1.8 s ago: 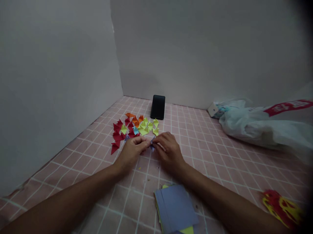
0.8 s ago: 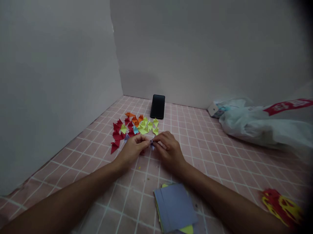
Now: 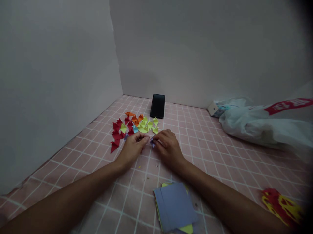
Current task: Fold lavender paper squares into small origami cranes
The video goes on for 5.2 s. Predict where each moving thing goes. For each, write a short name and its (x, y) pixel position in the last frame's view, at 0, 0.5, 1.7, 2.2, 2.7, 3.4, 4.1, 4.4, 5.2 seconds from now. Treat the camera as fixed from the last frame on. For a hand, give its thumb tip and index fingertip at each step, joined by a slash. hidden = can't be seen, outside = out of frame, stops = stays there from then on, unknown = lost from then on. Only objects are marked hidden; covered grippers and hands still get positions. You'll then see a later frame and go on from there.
lavender paper square: (178, 205) (178, 205) (178, 205) (178, 205) (178, 205) (178, 205) (174, 205) (175, 209) (194, 182)
left hand: (150, 137)/(150, 139) (148, 137)/(146, 137) (153, 145)/(157, 146) (151, 145)/(154, 146) (145, 143)/(151, 142) (149, 146)/(151, 147) (141, 135)/(143, 136) (142, 133)/(145, 134) (177, 164)/(179, 169)
right hand: (155, 140)/(153, 143) (157, 140)/(154, 142) (159, 137)/(154, 136) (158, 136)/(156, 137) (159, 136)/(157, 136) (173, 133)/(171, 136) (171, 218)/(165, 179) outside/(164, 190) (197, 188)/(195, 200)

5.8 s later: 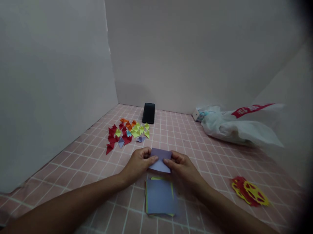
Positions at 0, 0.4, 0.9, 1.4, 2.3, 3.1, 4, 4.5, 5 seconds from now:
lavender paper square: (160, 161) (160, 160) (161, 163) (161, 163) (160, 170) (159, 168) (159, 167) (158, 168) (161, 161)
left hand: (161, 158)/(157, 159) (159, 157)/(156, 158) (155, 157)/(156, 157) (153, 158)/(155, 160) (162, 162)/(157, 167) (161, 161)/(157, 167) (162, 160)/(161, 169) (164, 163)/(160, 167) (162, 167)/(160, 155)
right hand: (163, 160)/(165, 161) (163, 159)/(163, 158) (167, 161)/(165, 159) (170, 165)/(168, 163) (169, 168)/(165, 170) (163, 161)/(162, 163) (164, 160)/(165, 164) (164, 166)/(163, 163) (168, 162)/(171, 159)

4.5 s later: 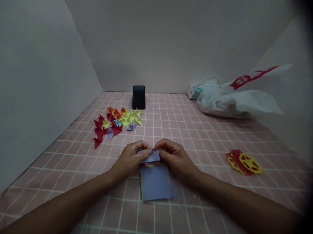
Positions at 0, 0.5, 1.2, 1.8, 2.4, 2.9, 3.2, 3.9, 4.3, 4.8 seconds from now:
lavender paper square: (150, 156) (153, 148) (154, 150) (155, 150) (152, 149) (154, 152) (155, 149) (155, 154) stops
left hand: (155, 151)/(152, 154) (154, 155)/(151, 142) (149, 151)/(150, 143) (146, 150)/(149, 151) (150, 147)/(145, 143) (152, 149)/(148, 141) (149, 142)/(148, 151) (153, 150)/(149, 158) stops
right hand: (156, 153)/(155, 150) (160, 148)/(163, 145) (160, 151)/(158, 149) (162, 153)/(163, 153) (161, 148)/(161, 148) (156, 148)/(159, 156) (157, 145)/(159, 152) (157, 145)/(159, 157) (155, 147)/(156, 158) (155, 149)/(156, 157)

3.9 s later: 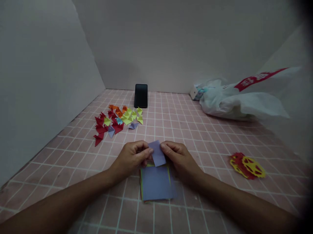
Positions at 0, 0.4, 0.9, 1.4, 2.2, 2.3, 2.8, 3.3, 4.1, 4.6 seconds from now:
left hand: (155, 149)/(150, 157) (153, 150)/(149, 157) (153, 150)/(150, 156) (154, 150)/(150, 158) (155, 150)/(151, 155) (155, 150)/(151, 155) (154, 150)/(147, 156) (157, 155)/(152, 138) (152, 149)/(148, 154) (156, 152)/(150, 156)
right hand: (159, 144)/(160, 156) (157, 147)/(157, 157) (157, 148)/(157, 157) (158, 147)/(159, 156) (159, 148)/(161, 155) (159, 148)/(161, 155) (155, 150)/(162, 159) (158, 146)/(165, 156) (156, 151)/(163, 156) (159, 149)/(168, 159)

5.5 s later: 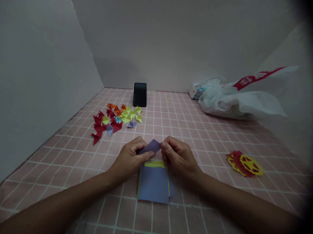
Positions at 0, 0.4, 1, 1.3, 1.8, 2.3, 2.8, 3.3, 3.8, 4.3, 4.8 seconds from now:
lavender paper square: (150, 148) (147, 148) (150, 155) (153, 153) (153, 161) outside hidden hidden hidden hidden hidden
left hand: (155, 154)/(151, 157) (155, 150)/(150, 151) (155, 149)/(150, 154) (155, 150)/(149, 155) (158, 155)/(153, 159) outside unknown
right hand: (159, 144)/(164, 155) (151, 156)/(154, 159) (156, 147)/(159, 153) (156, 146)/(159, 153) (157, 156)/(161, 154) outside unknown

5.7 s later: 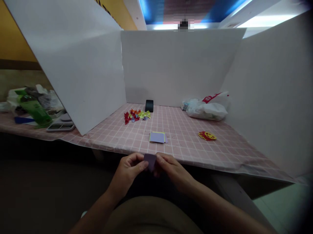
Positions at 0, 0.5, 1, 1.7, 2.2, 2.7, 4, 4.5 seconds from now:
lavender paper square: (150, 162) (150, 171) (150, 172) (151, 177) (149, 178) (146, 181) (146, 183) (145, 186)
left hand: (150, 162)/(149, 167) (151, 167)/(149, 169) (149, 168)/(146, 167) (149, 172)/(145, 170) (148, 171)/(148, 175) (144, 174)/(146, 181) (144, 176)/(144, 187) (145, 174)/(143, 185)
right hand: (154, 156)/(153, 168) (149, 168)/(152, 169) (151, 169)/(151, 167) (151, 172)/(150, 171) (153, 173)/(149, 175) (153, 177)/(147, 179) (150, 176)/(148, 179) (151, 183)/(140, 181)

